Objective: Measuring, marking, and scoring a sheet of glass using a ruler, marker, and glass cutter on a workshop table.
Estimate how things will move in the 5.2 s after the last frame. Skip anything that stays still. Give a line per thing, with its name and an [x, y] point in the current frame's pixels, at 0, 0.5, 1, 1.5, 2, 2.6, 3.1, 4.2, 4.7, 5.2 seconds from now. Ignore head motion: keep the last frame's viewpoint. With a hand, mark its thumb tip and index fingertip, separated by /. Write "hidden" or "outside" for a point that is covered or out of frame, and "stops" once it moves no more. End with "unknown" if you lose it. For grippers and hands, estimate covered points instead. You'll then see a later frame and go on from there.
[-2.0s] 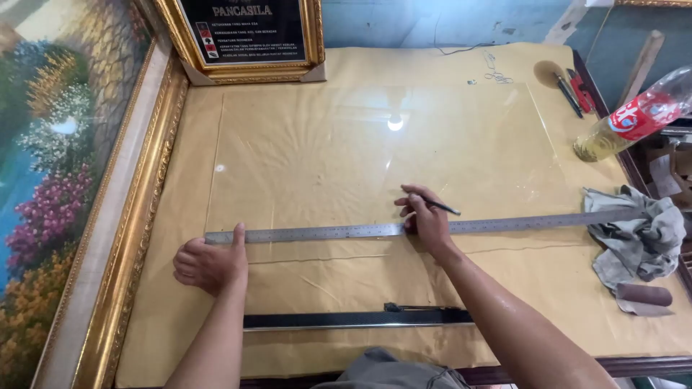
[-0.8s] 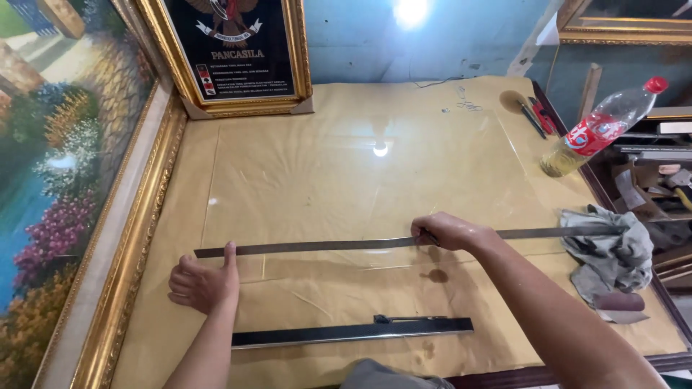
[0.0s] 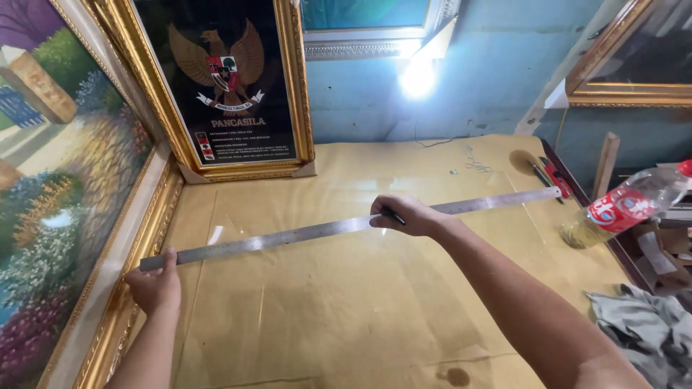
long steel ruler: [362, 224] [389, 203] stops
black marker pen: [391, 215] [408, 198] [403, 192] [397, 179] [369, 169] [365, 171] stops
left hand: [170, 248]/[151, 269] [234, 220]/[206, 227] [240, 209]/[214, 212] stops
right hand: [374, 220]/[381, 220] [396, 211]/[398, 199] [389, 201]/[393, 188] [389, 169]/[378, 167] [358, 176]/[357, 179] [355, 177]/[355, 183] [355, 178]/[354, 184] [360, 177]/[358, 179] [355, 179]/[357, 186] [355, 180]/[357, 186]

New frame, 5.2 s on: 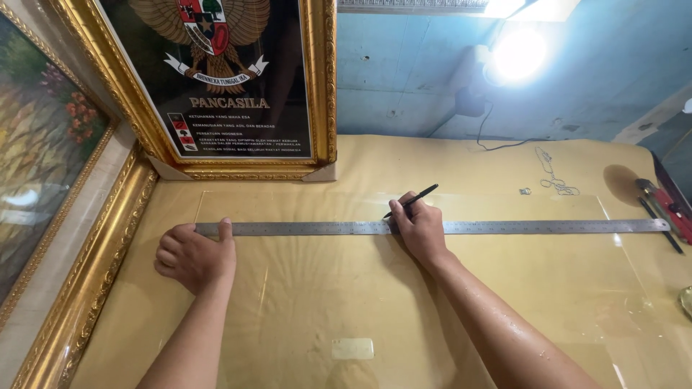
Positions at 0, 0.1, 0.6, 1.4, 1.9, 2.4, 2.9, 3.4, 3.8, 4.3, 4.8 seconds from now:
long steel ruler: [430, 227] [431, 227] [433, 239] outside hidden hidden hidden outside stops
black marker pen: [411, 201] [412, 201] [437, 224] [405, 303] outside outside outside outside outside stops
left hand: [223, 227]/[191, 232] [224, 227]/[190, 231] [225, 227]/[195, 223] outside outside outside outside outside outside outside outside
right hand: [391, 203]/[392, 210] [392, 203]/[393, 210] [429, 236]/[424, 223] [393, 336]/[388, 317] outside outside outside outside outside outside outside

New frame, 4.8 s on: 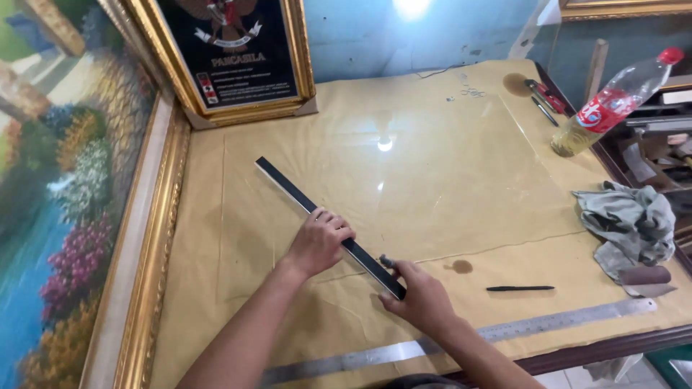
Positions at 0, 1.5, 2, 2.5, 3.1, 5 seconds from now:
black straightedge bar: [330, 227] [364, 174] stops
thin dark oil brush: [400, 276] hidden hidden [395, 261] [392, 267] hidden
left hand: [336, 243]/[351, 238] [363, 162]/[355, 140] [363, 162]/[354, 139] [365, 163]/[354, 139] [365, 179]/[351, 142] [367, 174]/[353, 140]

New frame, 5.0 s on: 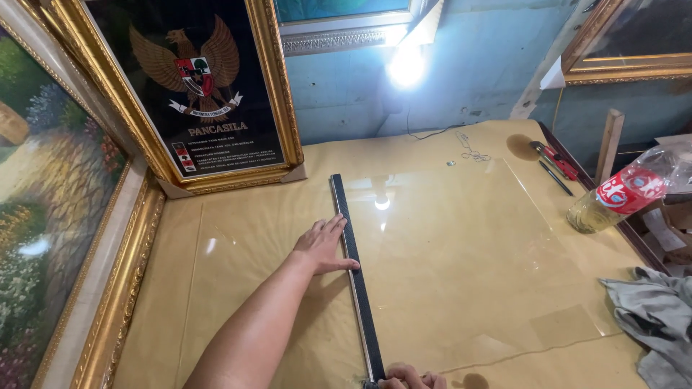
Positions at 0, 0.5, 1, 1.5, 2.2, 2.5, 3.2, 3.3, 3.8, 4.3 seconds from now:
thin dark oil brush: hidden hidden outside outside [416, 362] [401, 380] [355, 191] [352, 184] [377, 287] outside
left hand: [358, 267]/[343, 221] [360, 267]/[344, 222] [361, 281]/[347, 219] [360, 289]/[347, 223] [363, 290]/[349, 226] [361, 289]/[348, 224] [352, 275]/[350, 227] [349, 270]/[350, 227] [352, 279]/[346, 226] [362, 292]/[349, 229]

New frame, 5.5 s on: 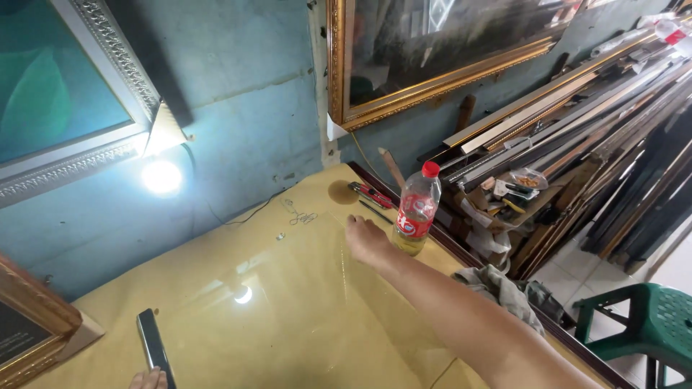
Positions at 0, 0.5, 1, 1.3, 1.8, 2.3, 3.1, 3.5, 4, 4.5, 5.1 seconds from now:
brass-handled glass cutter: [367, 194] [369, 197] [330, 214] [269, 354] outside outside [156, 317] [157, 329] outside outside [164, 370]
right hand: [356, 240]/[353, 225] [373, 206]/[376, 203] [328, 227]/[328, 227] [275, 364]/[248, 353] outside outside [149, 323]/[161, 314] [174, 339]/[173, 328] outside outside [171, 372]/[177, 361]

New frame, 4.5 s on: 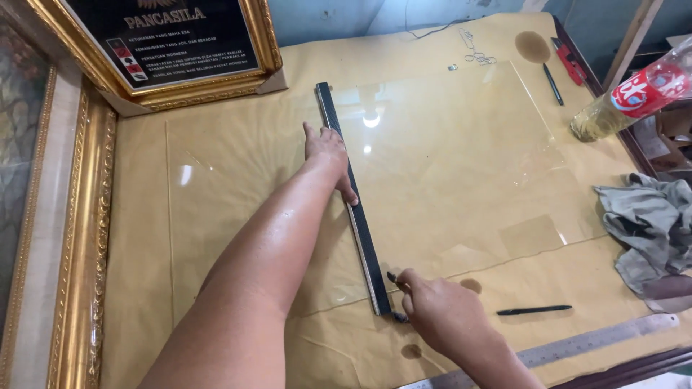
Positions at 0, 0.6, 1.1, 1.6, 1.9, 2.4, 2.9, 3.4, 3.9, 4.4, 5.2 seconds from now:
black straightedge bar: [351, 194] [346, 182] [341, 173] [342, 177] [341, 176] [338, 172] [338, 175] [344, 179] [352, 196] [352, 199] [351, 221]
brass-handled glass cutter: [403, 285] [347, 137] [333, 86] [333, 88] [332, 90] [332, 89] [331, 87] [337, 103] [365, 202] [398, 315] [380, 310]
left hand: [357, 206]/[339, 142] [353, 202]/[337, 144] [350, 197]/[336, 138] [340, 196]/[337, 138] [341, 194]/[335, 136] [327, 168]/[336, 132] [334, 171]/[334, 134] [353, 199]/[334, 138] [357, 206]/[338, 140] [357, 212]/[337, 152] [341, 236]/[366, 222]
right hand: [412, 293]/[406, 284] [353, 140]/[353, 136] [355, 86]/[350, 87] [349, 88]/[349, 85] [346, 92]/[348, 89] [345, 93]/[343, 88] [343, 90]/[339, 85] [332, 105]/[337, 106] [364, 204]/[361, 198] [419, 336]/[403, 333] [354, 343]/[380, 313]

